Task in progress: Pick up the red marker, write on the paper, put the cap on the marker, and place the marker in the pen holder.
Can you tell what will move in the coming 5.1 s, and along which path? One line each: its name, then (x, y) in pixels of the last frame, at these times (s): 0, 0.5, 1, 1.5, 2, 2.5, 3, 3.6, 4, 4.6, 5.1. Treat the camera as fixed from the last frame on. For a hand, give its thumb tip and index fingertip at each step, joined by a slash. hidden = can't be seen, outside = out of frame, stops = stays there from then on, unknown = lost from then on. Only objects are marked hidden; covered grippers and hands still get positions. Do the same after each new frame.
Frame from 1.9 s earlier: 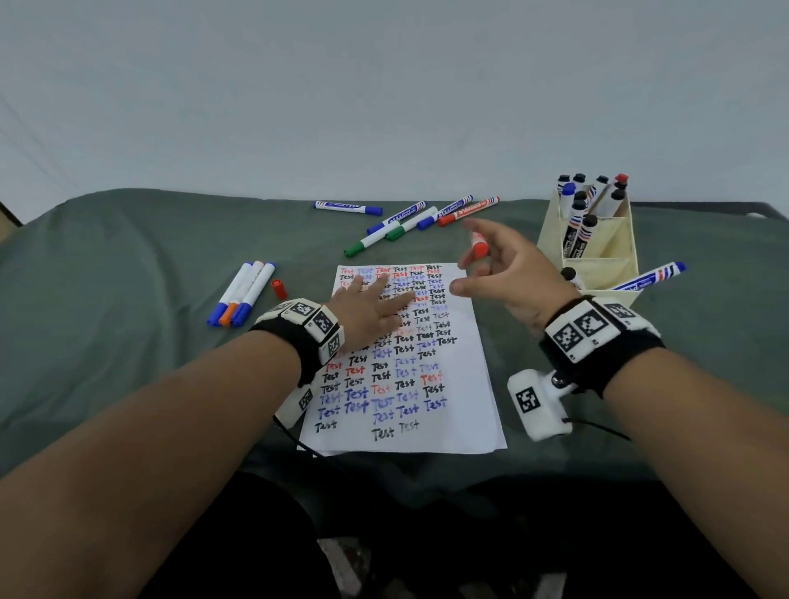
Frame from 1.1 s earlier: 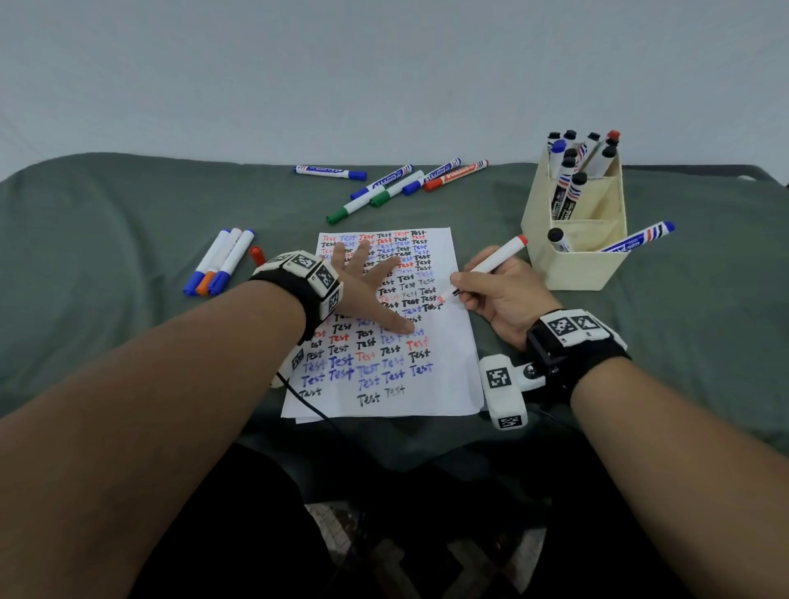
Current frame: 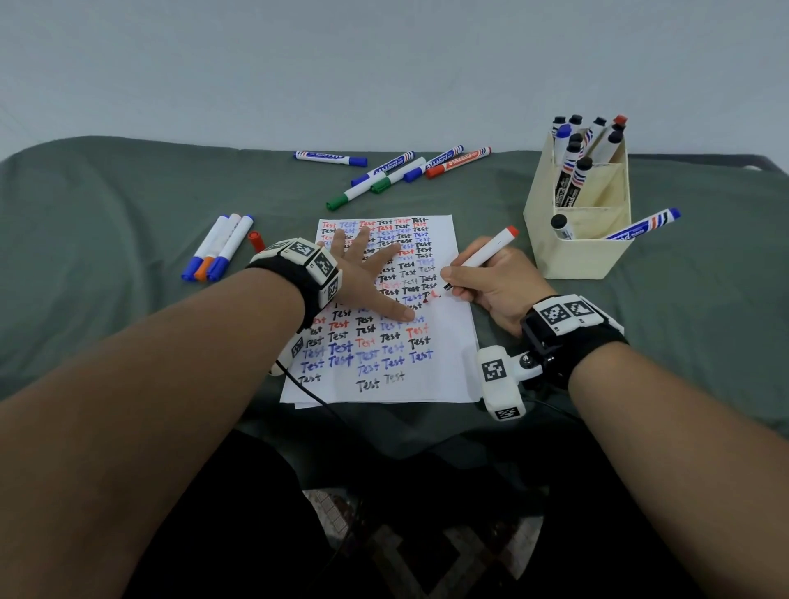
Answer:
white marker with red end: (478, 258) (481, 257) (481, 256) (479, 258) (485, 256) (485, 257) (491, 254) (494, 253) (494, 253) (499, 249) (468, 248)
red marker cap: (256, 241) (256, 241) (256, 241) (256, 241) (256, 241) (256, 241) (256, 241) (256, 241) (256, 241) (256, 241) (288, 236)
left hand: (414, 318)/(398, 246) (415, 317)/(398, 245) (415, 317)/(398, 246) (416, 318)/(397, 246) (416, 318)/(397, 247) (416, 319)/(398, 247) (416, 318)/(397, 246) (416, 319)/(397, 247) (416, 319)/(397, 246) (416, 298)/(397, 247) (301, 248)/(299, 234)
right hand: (441, 275)/(455, 271) (443, 276)/(457, 271) (442, 277)/(457, 273) (439, 276)/(453, 272) (445, 276)/(463, 270) (445, 277)/(463, 272) (451, 273)/(471, 266) (457, 273)/(478, 265) (456, 272)/(477, 266) (462, 258)/(477, 255) (472, 249)/(469, 243)

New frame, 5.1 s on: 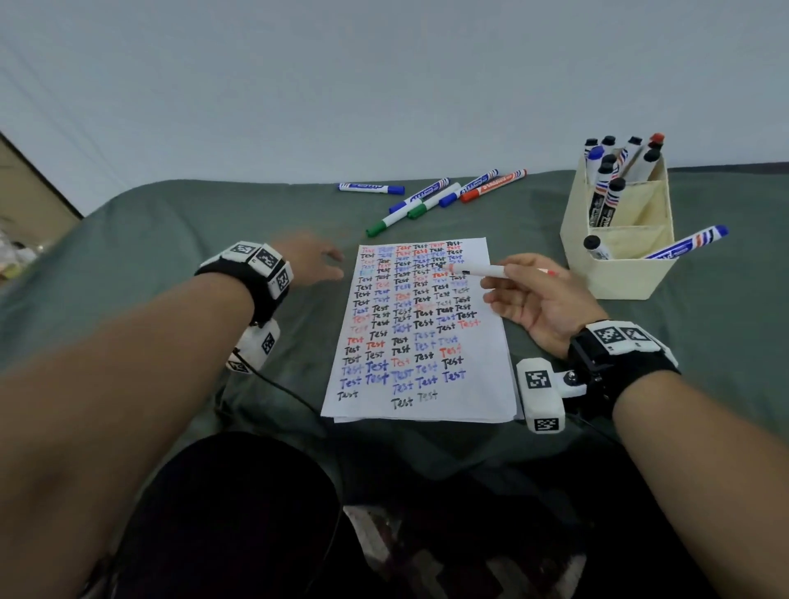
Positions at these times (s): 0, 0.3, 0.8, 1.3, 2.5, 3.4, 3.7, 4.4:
white marker with red end: (499, 270) (490, 271) (492, 269) (488, 270) (485, 275) (639, 79) (648, 130) (608, 213)
red marker cap: (329, 262) (346, 259) (375, 254) (435, 257) (440, 272) (604, 149) (624, 190) hidden
left hand: (342, 273)/(340, 260) (309, 278)/(323, 260) (367, 247)/(374, 247) (421, 251)/(428, 250) (450, 301)/(419, 250) (452, 335)/(423, 270) stops
right hand: (503, 271)/(500, 265) (497, 274)/(492, 265) (495, 276)/(492, 263) (495, 277)/(491, 265) (498, 277)/(508, 269) (645, 44)/outside (649, 102)/(658, 51) (604, 193)/(605, 170)

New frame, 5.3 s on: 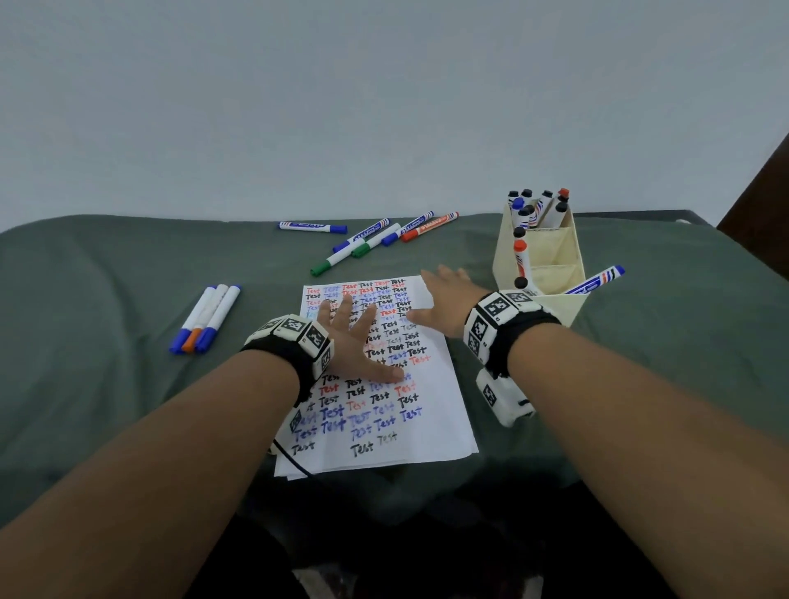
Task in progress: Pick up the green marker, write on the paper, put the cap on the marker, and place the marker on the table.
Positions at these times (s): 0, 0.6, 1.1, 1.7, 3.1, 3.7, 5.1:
green marker: (338, 256) (338, 256) hidden hidden (325, 247) (330, 232) (395, 284)
green marker cap: (320, 268) (320, 268) hidden hidden (307, 254) (304, 228) hidden
red marker with red label: (430, 226) (430, 226) (430, 226) (436, 222) (353, 254) stops
left hand: (404, 376)/(370, 307) (402, 368)/(373, 311) (388, 249)/(374, 234) (417, 237)/(426, 218) (306, 266)/(291, 262) (290, 234)/(295, 237) (331, 280)/(323, 272)
right hand: (407, 312)/(426, 270) (400, 317)/(428, 270) (401, 316)/(422, 278) (399, 315)/(421, 278) (399, 315)/(423, 279) (404, 299)/(421, 254) (404, 290)/(404, 289)

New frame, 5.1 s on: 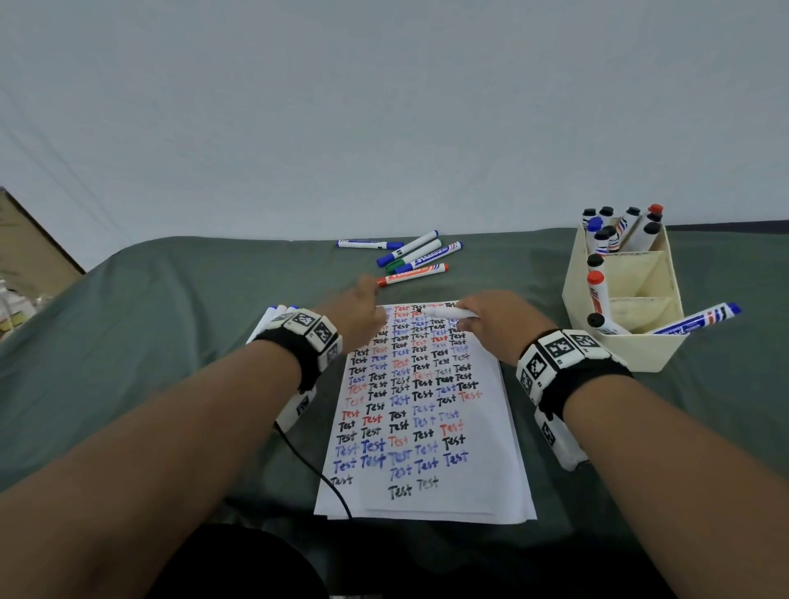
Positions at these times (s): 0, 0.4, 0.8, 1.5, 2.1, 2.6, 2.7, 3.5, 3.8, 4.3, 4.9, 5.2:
green marker: (449, 312) (450, 311) (458, 299) (470, 297) (529, 345) (500, 362) stops
left hand: (383, 305)/(375, 296) (326, 318)/(334, 307) (387, 326)/(376, 291) (429, 429)/(414, 340) stops
right hand: (458, 319)/(459, 316) (459, 317)/(462, 318) (462, 310)/(449, 284) (450, 306)/(451, 285) (480, 366)/(504, 365) (460, 384)/(479, 383) (460, 384)/(479, 383) (466, 385)/(484, 383) (468, 387)/(484, 384) (473, 384)/(488, 382) (475, 385)/(492, 381) (475, 393)/(489, 385)

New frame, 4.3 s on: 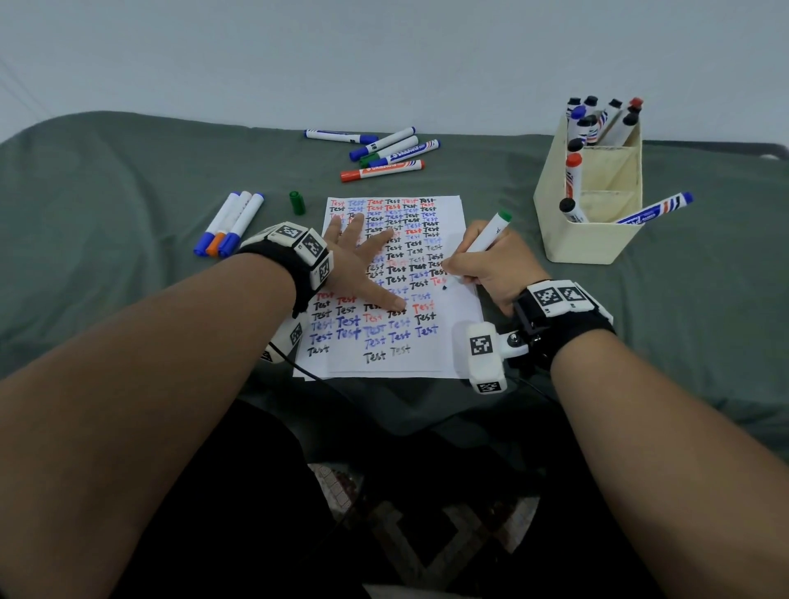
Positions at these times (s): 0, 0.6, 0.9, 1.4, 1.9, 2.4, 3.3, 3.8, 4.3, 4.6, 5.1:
green marker: (482, 243) (484, 243) (480, 246) (496, 235) (490, 229) (475, 226) (465, 218) (462, 219) (452, 227) (433, 232) hidden
green marker cap: (297, 203) (297, 203) (297, 203) (297, 203) (297, 203) (332, 204) (409, 207) (417, 211) (407, 222) hidden hidden
left hand: (408, 309)/(392, 233) (407, 309)/(391, 233) (406, 309)/(391, 233) (404, 308)/(391, 233) (406, 288)/(391, 232) (319, 214)/(320, 184) (395, 205)/(401, 203) (402, 208)/(411, 207) (416, 236)/(402, 223) (402, 247)/(407, 228) (263, 235)/(267, 223)
right hand: (447, 268)/(462, 262) (449, 269)/(465, 262) (447, 276)/(463, 266) (450, 245)/(469, 251) (464, 227)/(459, 231) (457, 239)/(460, 226) (461, 234)/(458, 219) (462, 233)/(458, 220) (454, 241)/(451, 225) (440, 245)/(446, 224) (432, 248)/(435, 218)

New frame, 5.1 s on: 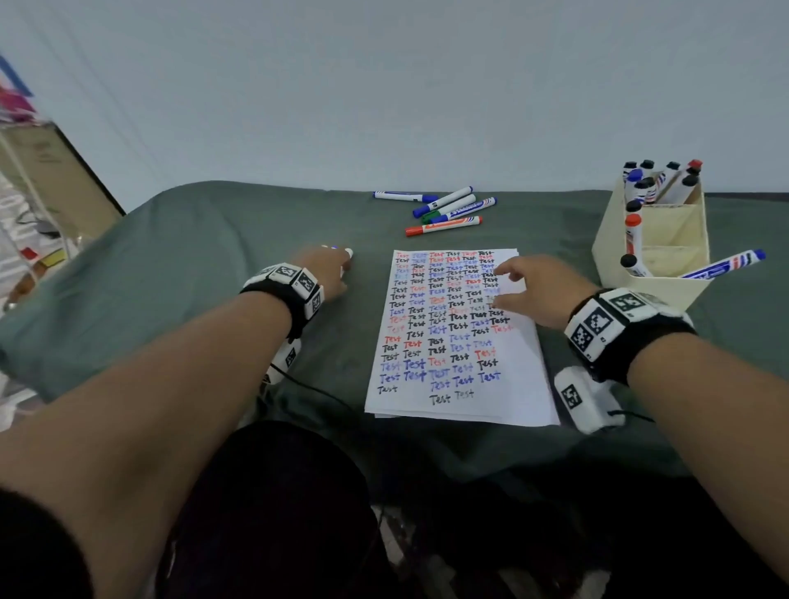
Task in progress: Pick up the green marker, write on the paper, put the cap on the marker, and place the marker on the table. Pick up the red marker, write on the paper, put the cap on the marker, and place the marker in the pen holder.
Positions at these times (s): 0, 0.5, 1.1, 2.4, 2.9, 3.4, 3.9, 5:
paper covered in writing: (459, 330) (459, 330) (459, 328) (458, 288) (453, 288) (456, 292) stops
left hand: (338, 283)/(341, 272) (367, 291)/(363, 267) (456, 432)/(489, 351) (447, 354)/(461, 318) (440, 314)/(408, 273) (435, 329)/(413, 280) (434, 285)/(412, 253) (433, 233)/(421, 229)
right hand: (492, 298)/(495, 270) (507, 311)/(519, 280) (514, 301)/(525, 281) (511, 304)/(525, 277) (508, 306)/(520, 277) (505, 304)/(516, 281) (507, 283)/(519, 254) (497, 290)/(499, 255)

